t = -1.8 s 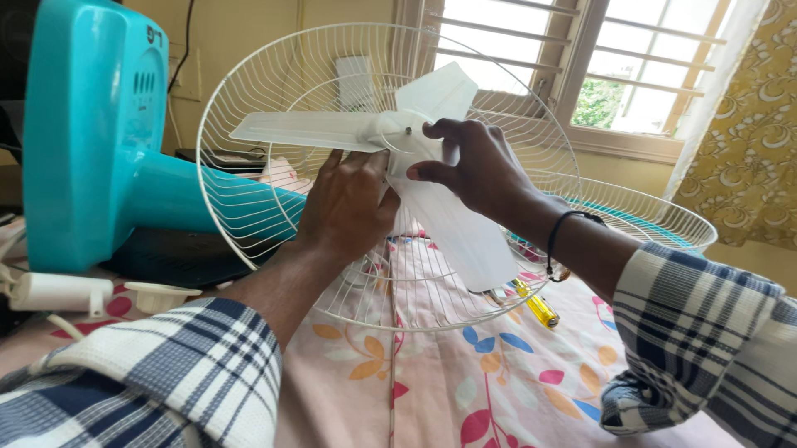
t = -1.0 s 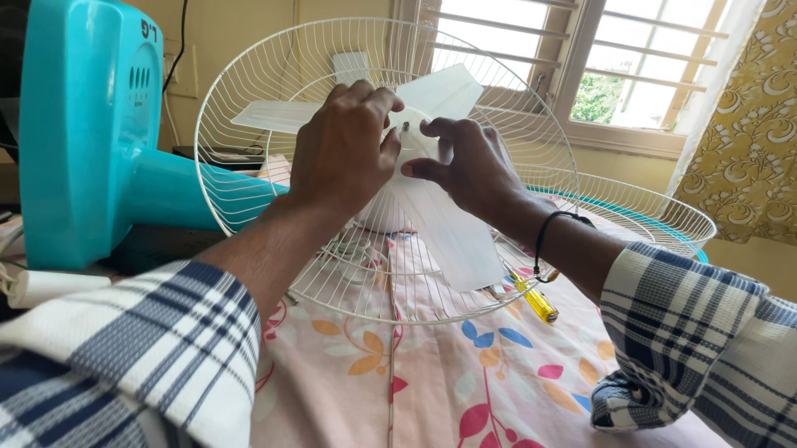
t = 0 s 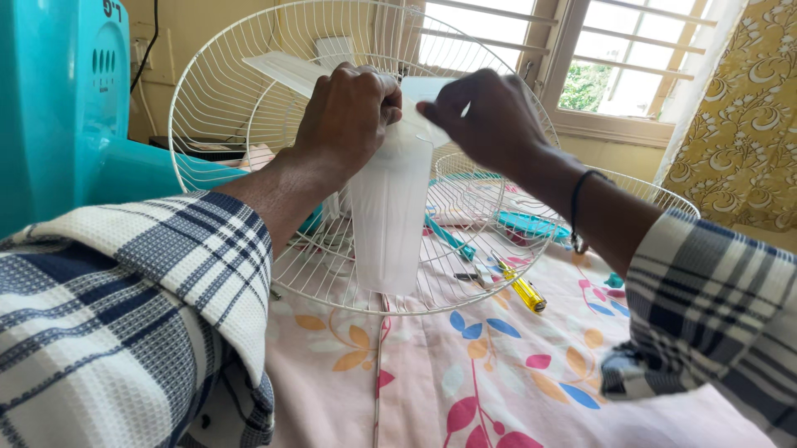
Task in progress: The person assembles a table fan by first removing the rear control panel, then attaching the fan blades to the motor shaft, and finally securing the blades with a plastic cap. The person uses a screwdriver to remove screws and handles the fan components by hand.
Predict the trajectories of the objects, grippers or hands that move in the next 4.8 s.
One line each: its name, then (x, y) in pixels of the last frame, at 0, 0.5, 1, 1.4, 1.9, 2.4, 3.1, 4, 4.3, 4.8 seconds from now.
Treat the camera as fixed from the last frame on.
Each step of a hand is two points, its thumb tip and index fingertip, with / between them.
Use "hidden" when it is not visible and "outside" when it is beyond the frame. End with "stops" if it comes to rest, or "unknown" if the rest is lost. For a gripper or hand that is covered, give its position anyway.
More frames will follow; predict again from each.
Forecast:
translucent white three-blade fan rotor: (403, 131) (410, 131) (413, 128) (407, 132) (407, 128) (410, 134) (411, 133) (398, 115) stops
left hand: (398, 108)/(391, 111) (402, 110)/(394, 114) (400, 113)/(392, 112) (399, 111)/(391, 112) (396, 108)/(388, 105) (402, 112)/(392, 111) (401, 115)/(391, 112) (379, 141)/(381, 114) (349, 160)/(353, 135) (169, 219)/(188, 187)
right hand: (429, 113)/(449, 125) (439, 123)/(443, 107) (437, 149)/(456, 152) (413, 158)/(441, 173) (447, 91)/(461, 78) (451, 142)/(462, 132) (466, 165)/(479, 119) (420, 196)/(425, 157) (402, 185)/(402, 155) (257, 202)/(256, 177)

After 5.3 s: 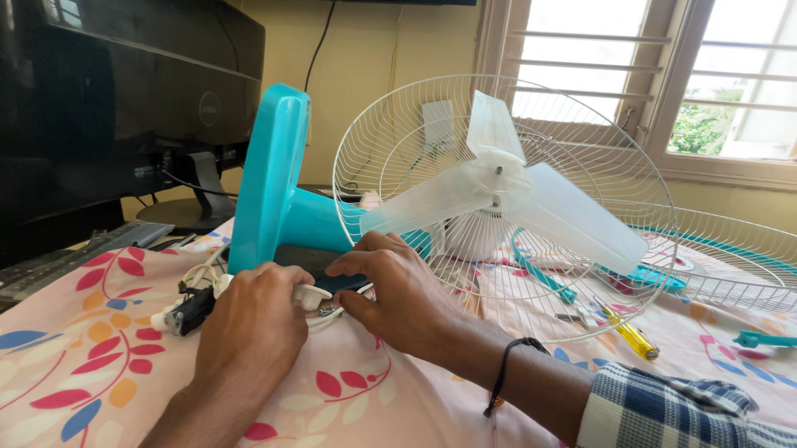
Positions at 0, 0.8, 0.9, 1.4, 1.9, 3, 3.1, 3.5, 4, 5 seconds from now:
translucent white three-blade fan rotor: (498, 179) (498, 179) (498, 179) (498, 179) (505, 182) (482, 183) (481, 185) (475, 190) (476, 188) (496, 191)
round white plastic blade cap: (309, 296) (380, 238) (416, 231) (539, 199) (567, 179) (503, 165) (499, 167) (492, 173) stops
left hand: (290, 302)/(306, 286) (387, 226)/(383, 236) (422, 216)/(417, 226) (534, 193)/(526, 200) (506, 179)/(481, 136) (515, 194)/(470, 147) (516, 194)/(470, 146) (516, 198)/(473, 148) (515, 198)/(475, 146) (492, 191)/(483, 151)
right hand: (340, 301)/(334, 272) (415, 266)/(409, 231) (432, 263)/(431, 222) (547, 200)/(536, 190) (590, 189)/(562, 184) (503, 168)/(538, 129) (500, 170)/(536, 128) (495, 175)/(524, 135) (496, 179)/(520, 138) (530, 209)/(531, 197)

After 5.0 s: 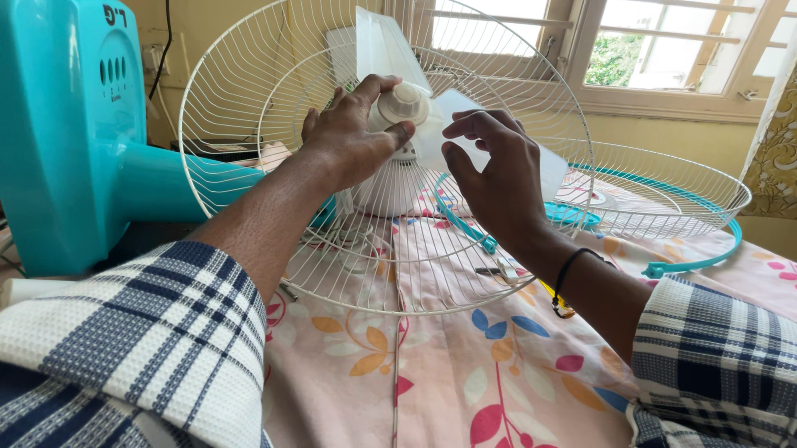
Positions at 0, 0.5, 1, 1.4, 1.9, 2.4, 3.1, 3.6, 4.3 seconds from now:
translucent white three-blade fan rotor: (411, 129) (414, 126) (423, 127) (422, 128) (419, 132) (395, 127) (392, 130) stops
left hand: (407, 131)/(394, 81) (407, 128)/(397, 77) (418, 115)/(396, 70) (412, 119)/(397, 83) (410, 123)/(399, 88) (411, 131)/(364, 70) (422, 144)/(357, 76) (417, 148)/(358, 78) (417, 149)/(359, 78)
right hand: (448, 150)/(450, 135) (453, 158)/(451, 147) (454, 157)/(450, 145) (456, 157)/(452, 147) (446, 77)/(444, 64) (413, 96)/(403, 85) (402, 100)/(420, 94) (402, 106)/(429, 102) (404, 108)/(403, 84)

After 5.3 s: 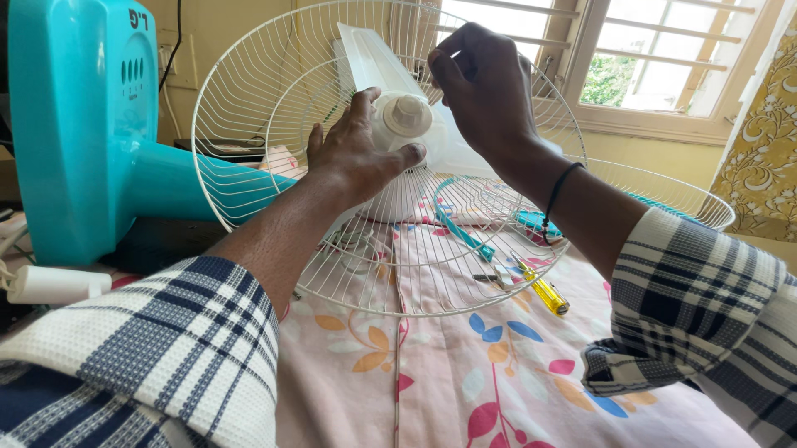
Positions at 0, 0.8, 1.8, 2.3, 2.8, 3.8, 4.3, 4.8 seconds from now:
right hand: (436, 57)/(437, 59) (415, 113)/(401, 58) (409, 121)/(409, 62) (390, 100)/(420, 93) (406, 120)/(406, 83) (397, 113)/(424, 112) (404, 103)/(443, 131) (398, 113)/(412, 98)

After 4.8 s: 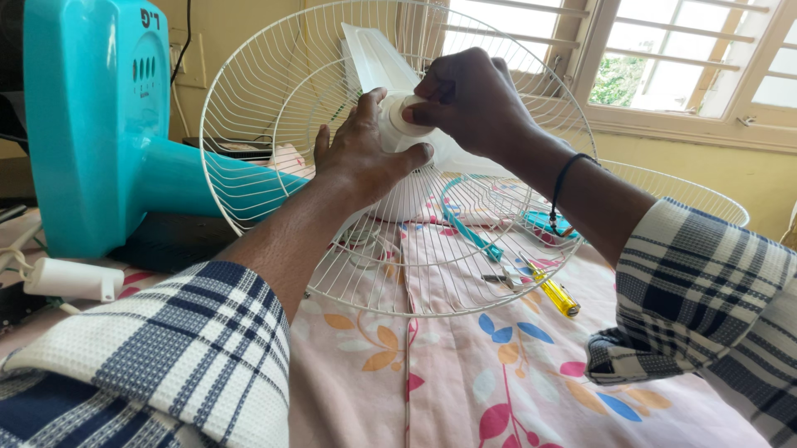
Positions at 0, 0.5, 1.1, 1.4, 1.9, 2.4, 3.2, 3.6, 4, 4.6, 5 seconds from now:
translucent white three-blade fan rotor: (398, 137) (399, 139) (397, 136) (399, 135) (399, 137) (397, 139) (413, 141) (410, 140) (412, 141) (421, 142) (421, 146)
left hand: (430, 155)/(380, 89) (428, 154)/(378, 89) (429, 156)/(372, 83) (430, 154)/(367, 85) (428, 161)/(370, 87) (416, 162)/(373, 94) (386, 135)/(366, 118) (385, 128)/(356, 105) (402, 126)/(366, 99) (422, 134)/(386, 103) (416, 130)/(391, 106)
right hand: (409, 113)/(423, 98) (411, 113)/(457, 110) (385, 111)/(441, 117) (408, 113)/(460, 109) (400, 111)/(446, 110) (386, 111)/(435, 116) (426, 127)/(404, 91) (404, 105)/(422, 97) (419, 120)/(400, 108) (430, 75)/(433, 76) (400, 110)/(420, 103)

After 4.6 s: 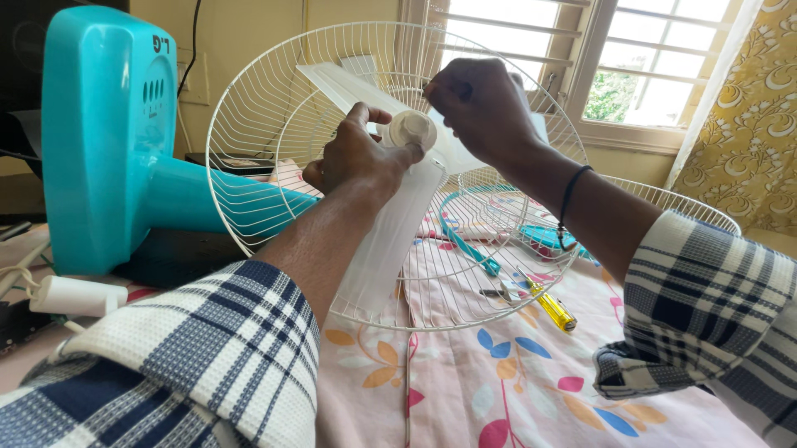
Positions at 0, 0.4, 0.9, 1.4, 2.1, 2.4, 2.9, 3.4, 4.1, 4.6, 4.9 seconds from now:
left hand: (422, 151)/(388, 122) (417, 148)/(392, 125) (403, 163)/(389, 126) (403, 167)/(391, 126) (401, 167)/(392, 130) (398, 165)/(390, 128) (398, 171)/(391, 134) (396, 167)/(390, 133) stops
right hand: (430, 95)/(433, 96) (400, 129)/(420, 122) (421, 150)/(400, 132) (401, 107)/(427, 109) (419, 133)/(409, 98) (405, 127)/(430, 123) (429, 151)/(403, 127) (408, 141)/(413, 122) (399, 135)/(422, 120) (417, 147)/(400, 119) (409, 144)/(412, 116)

